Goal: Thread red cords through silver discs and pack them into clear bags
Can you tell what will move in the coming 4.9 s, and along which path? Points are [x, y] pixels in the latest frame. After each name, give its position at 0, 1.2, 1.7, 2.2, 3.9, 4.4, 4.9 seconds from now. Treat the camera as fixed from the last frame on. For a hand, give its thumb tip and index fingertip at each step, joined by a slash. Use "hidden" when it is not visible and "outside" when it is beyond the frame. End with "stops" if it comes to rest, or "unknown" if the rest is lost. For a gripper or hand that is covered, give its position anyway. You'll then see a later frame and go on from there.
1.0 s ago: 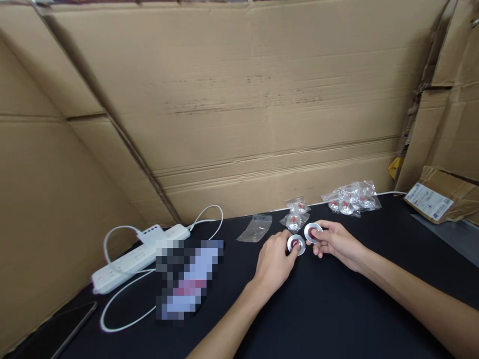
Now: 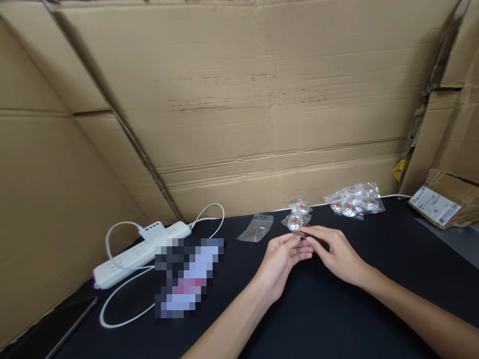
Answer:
silver disc with red cord: [303, 238] [307, 239] [308, 239] [311, 249] [313, 238] [310, 239] [308, 246]
silver disc with red cord: [305, 231] [308, 230] [311, 234] [316, 246] [319, 237] [316, 237] [314, 241]
right hand: [308, 240]/[296, 229] [313, 237]/[300, 231] [307, 245]/[301, 230] [307, 255]/[303, 232] [306, 245]/[305, 235] [306, 246]/[305, 234] [310, 243]/[306, 235]

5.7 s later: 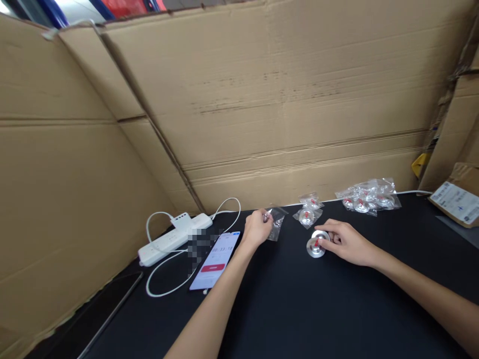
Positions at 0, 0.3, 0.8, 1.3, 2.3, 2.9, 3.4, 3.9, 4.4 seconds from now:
silver disc with red cord: [315, 249] [312, 251] [321, 239] [313, 239] [318, 227] [318, 236] [317, 241] [317, 248] [326, 249]
silver disc with red cord: [320, 238] [321, 240] [323, 234] [314, 235] [320, 223] [319, 233] [318, 233] [317, 235] [326, 243]
clear plastic bag: [275, 223] [286, 228] [297, 233] [303, 251] [309, 240] [316, 257] [316, 248] [316, 246] [327, 248]
left hand: [270, 218]/[272, 220] [283, 223]/[286, 225] [298, 222]/[295, 227] [308, 233]/[307, 239] [316, 232]/[318, 230] [328, 242]/[322, 233] [321, 233]/[313, 229] [316, 224]/[313, 227] [319, 230]/[316, 218]
right hand: [319, 240]/[313, 234] [317, 242]/[313, 236] [319, 239]/[317, 230] [316, 242]/[311, 229] [321, 230]/[325, 219] [322, 230]/[324, 230] [324, 226]/[320, 224] [322, 231]/[322, 233] [327, 223]/[323, 226]

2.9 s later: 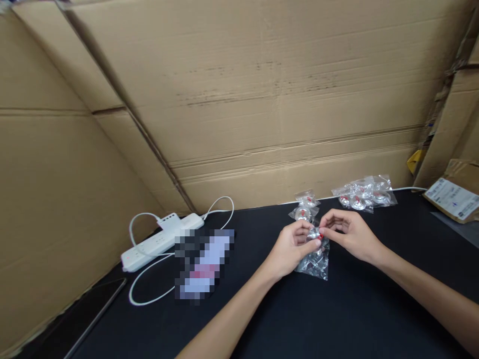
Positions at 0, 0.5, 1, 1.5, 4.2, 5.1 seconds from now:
silver disc with red cord: [316, 236] [315, 242] [315, 249] [324, 250] [305, 244] [306, 241]
silver disc with red cord: [317, 233] [315, 234] [315, 236] [324, 244] hidden hidden
clear plastic bag: [314, 258] [314, 250] [314, 247] [325, 249] [304, 242] [306, 239]
left hand: [326, 243]/[320, 233] [319, 233]/[310, 229] [313, 224]/[311, 227] [317, 230]/[313, 218] [309, 226]/[308, 232] [311, 227]/[310, 232]

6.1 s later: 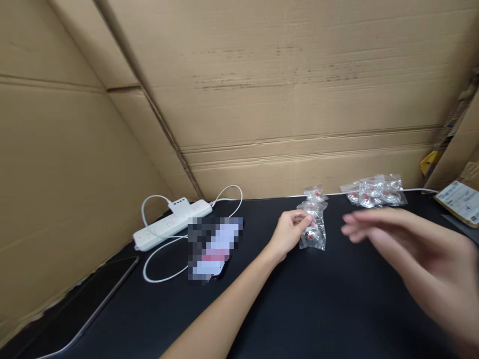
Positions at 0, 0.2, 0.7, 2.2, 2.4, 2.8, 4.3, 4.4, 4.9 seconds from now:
silver disc with red cord: [314, 235] [319, 235] [329, 241] [328, 243] [325, 243] [313, 232] [321, 218] [322, 217] [321, 221]
clear plastic bag: [314, 233] [318, 233] [336, 236] [337, 240] [335, 239] [323, 227] [331, 211] stops
left hand: [317, 217]/[317, 222] [320, 216]/[321, 221] [323, 219]/[323, 219] [324, 221]/[320, 229] [321, 222]/[317, 235] [310, 212]/[308, 223] [310, 208]/[308, 216] [310, 208]/[308, 216] [311, 205]/[310, 211]
right hand: [353, 227]/[347, 215] [322, 214]/[322, 203] [329, 214]/[330, 214] [325, 224]/[324, 228] [326, 225]/[325, 230] [337, 216]/[336, 220] [330, 222]/[331, 225] stops

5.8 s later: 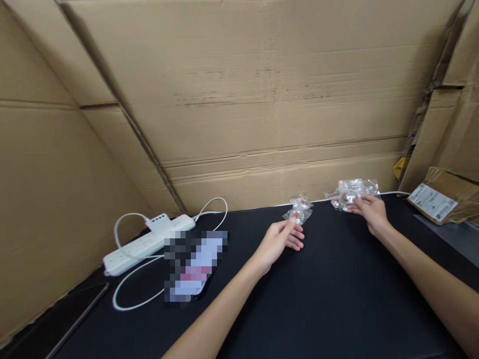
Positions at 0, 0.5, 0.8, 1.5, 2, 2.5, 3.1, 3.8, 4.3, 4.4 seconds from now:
silver disc with red cord: [352, 199] [365, 201] hidden hidden hidden hidden hidden hidden hidden hidden
clear plastic bag: [352, 194] [365, 196] stops
clear plastic bag: [296, 214] [296, 214] [297, 216] [304, 231] [297, 239] [300, 236] [298, 226] stops
silver disc with red cord: [296, 216] [296, 216] [298, 217] [306, 235] [297, 241] [299, 238] [294, 231] [297, 227] [302, 227] [305, 227]
left hand: [296, 215]/[302, 232] [297, 227]/[297, 229] [307, 246]/[304, 224] [305, 233]/[301, 218] [305, 231]/[302, 230] [309, 237]/[308, 230] [300, 225]/[292, 220] [300, 228]/[295, 211] [298, 218]/[295, 210] [298, 218]/[294, 209]
right hand: [347, 197]/[352, 198] [357, 201]/[362, 194] [325, 216]/[321, 207] [312, 225]/[315, 225] [311, 234]/[305, 231] [314, 229]/[315, 233] [315, 226]/[312, 220] [312, 223]/[314, 226] [310, 228]/[310, 229] [309, 229]/[309, 229]

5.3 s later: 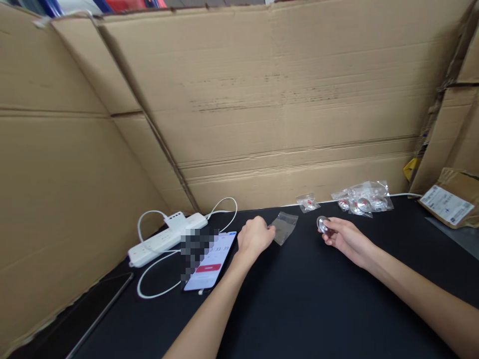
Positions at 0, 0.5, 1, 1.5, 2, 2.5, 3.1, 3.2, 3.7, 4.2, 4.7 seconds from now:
clear plastic bag: [283, 227] [287, 218] [271, 225] stops
silver disc with red cord: [323, 224] [317, 228] [313, 231] [307, 231] [308, 231] [312, 236] [308, 237] [308, 238] [316, 229] stops
silver disc with red cord: [325, 226] [320, 229] [315, 231] [330, 215] [327, 225] [333, 222] [334, 225] [334, 225] [331, 227] [331, 231] [331, 235]
left hand: [272, 228]/[268, 236] [294, 229]/[293, 225] [307, 226]/[309, 224] [304, 231]/[304, 229] [305, 229]/[307, 228] [309, 235]/[310, 236] [303, 235]/[303, 238] [305, 236]/[306, 240] [324, 253]/[324, 233] [331, 261]/[331, 231] [331, 264]/[335, 238]
right hand: [323, 221]/[325, 225] [318, 225]/[318, 228] [315, 229]/[312, 228] [325, 221]/[324, 220] [321, 229]/[315, 228] [320, 231]/[326, 242] [340, 212]/[340, 213] [342, 215]/[337, 219] [333, 226]/[331, 230] [327, 227]/[329, 234] [332, 212]/[335, 224]

